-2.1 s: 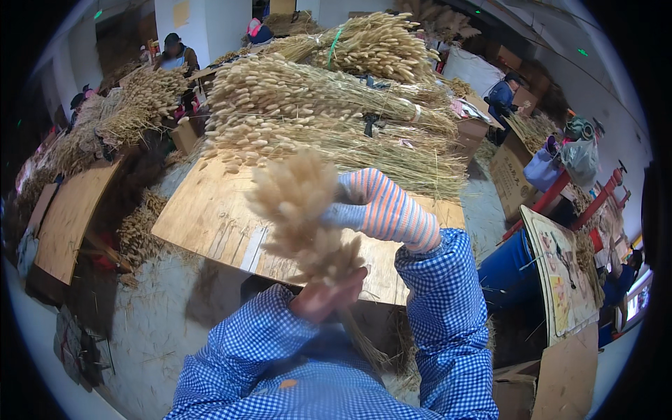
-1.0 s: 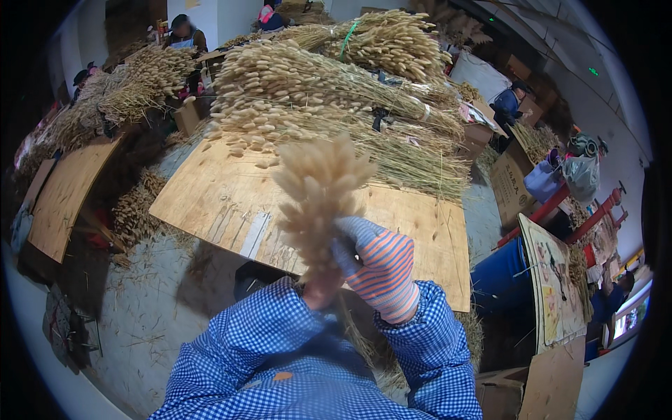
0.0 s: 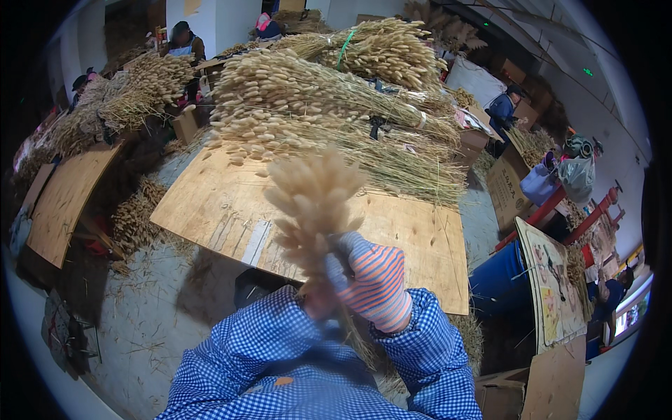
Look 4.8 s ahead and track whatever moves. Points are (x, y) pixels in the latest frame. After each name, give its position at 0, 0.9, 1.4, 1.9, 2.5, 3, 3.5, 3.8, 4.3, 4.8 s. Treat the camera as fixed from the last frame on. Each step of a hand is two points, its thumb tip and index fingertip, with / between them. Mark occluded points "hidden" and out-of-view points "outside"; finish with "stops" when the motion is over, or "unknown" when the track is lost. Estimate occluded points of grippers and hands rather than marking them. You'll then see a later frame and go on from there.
bunch of dried bunny tail grass: (316, 231) (303, 222) (304, 214) (321, 222) (330, 239) (327, 237) (325, 236) (330, 237) (331, 223) (348, 215)
left hand: (353, 260)/(359, 263) (338, 243)/(341, 263) (345, 235)/(355, 247) (350, 253)/(383, 259) (359, 267)/(350, 297) (360, 279)/(349, 297) (351, 283)/(366, 266) (365, 278)/(358, 288) (347, 255)/(349, 242) (376, 251)/(390, 251)
right hand: (330, 256)/(334, 243) (359, 252)/(366, 231) (328, 291)/(326, 282) (364, 303)/(350, 306) (352, 332)/(343, 330) (368, 227)/(363, 200) (351, 215)/(345, 211) (351, 218)/(347, 214) (367, 269)/(371, 248) (346, 311)/(345, 287)

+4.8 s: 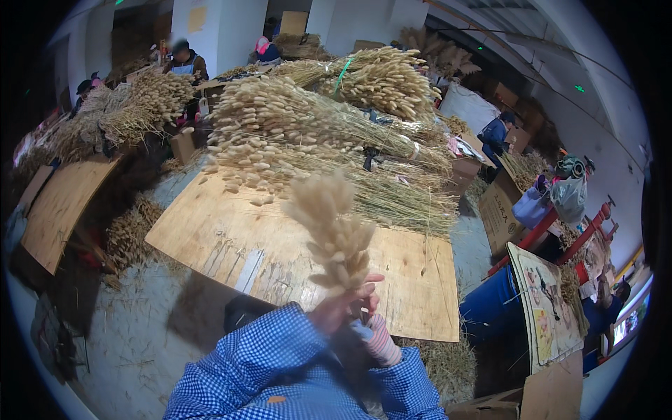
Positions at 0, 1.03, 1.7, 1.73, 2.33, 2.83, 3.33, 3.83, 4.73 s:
bunch of dried bunny tail grass: (339, 248) (350, 283) (355, 283) (355, 283) (357, 284) (360, 285) (366, 289) (393, 292) (377, 299)
left hand: (366, 283)/(380, 282) (347, 304)/(352, 271) (353, 287)/(369, 272) (355, 289)/(370, 273) (359, 296)/(373, 280) (352, 291)/(373, 275) (359, 289)/(381, 278) (362, 305)/(405, 284) (360, 307)/(390, 295)
right hand: (337, 340)/(336, 317) (393, 261)/(398, 236) (380, 241)/(379, 231) (380, 240)/(380, 230) (376, 250)/(371, 237) (372, 253)/(369, 238) (389, 253)/(387, 246) (426, 257)/(424, 239) (404, 271)/(403, 254)

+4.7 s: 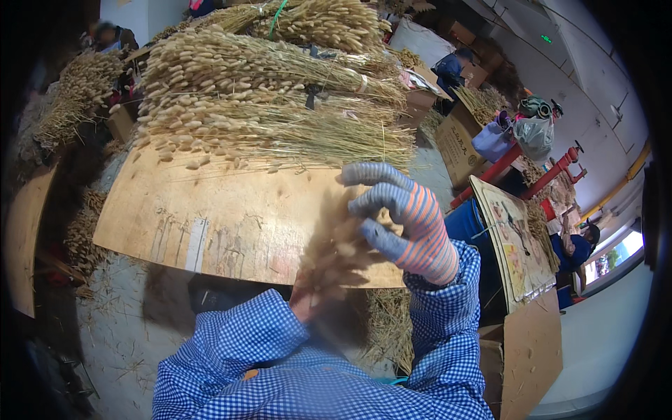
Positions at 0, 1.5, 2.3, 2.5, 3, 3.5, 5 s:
bunch of dried bunny tail grass: (336, 257) (251, 317) (228, 281) (232, 271) (263, 261) (281, 249) (194, 258)
left hand: (317, 272)/(350, 249) (239, 297)/(235, 277) (243, 302)/(252, 274) (248, 292)/(259, 263) (263, 281)/(284, 259) (275, 272)/(291, 245) (229, 250)/(245, 251)
right hand: (361, 230)/(357, 210) (236, 279)/(220, 270) (240, 250)/(228, 236) (244, 253)/(231, 239) (258, 219)/(247, 198) (300, 256)/(294, 230) (271, 311)/(273, 292)

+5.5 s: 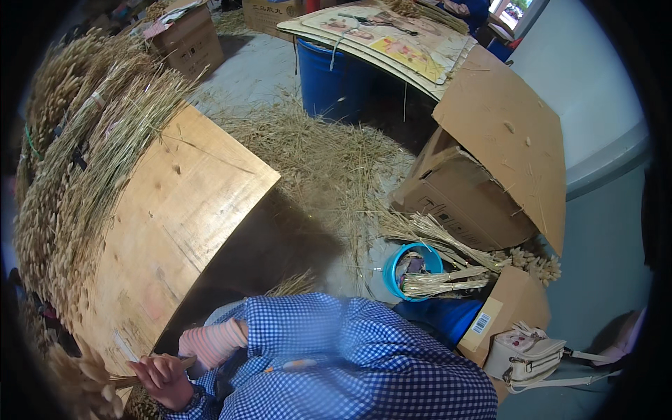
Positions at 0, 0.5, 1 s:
bunch of dried bunny tail grass: (107, 386) (128, 386) (148, 363)
left hand: (125, 362)/(149, 380) (103, 381)/(130, 386) (94, 372)/(125, 390)
right hand: (203, 370)/(199, 358) (227, 290)/(216, 272) (365, 261)/(371, 261)

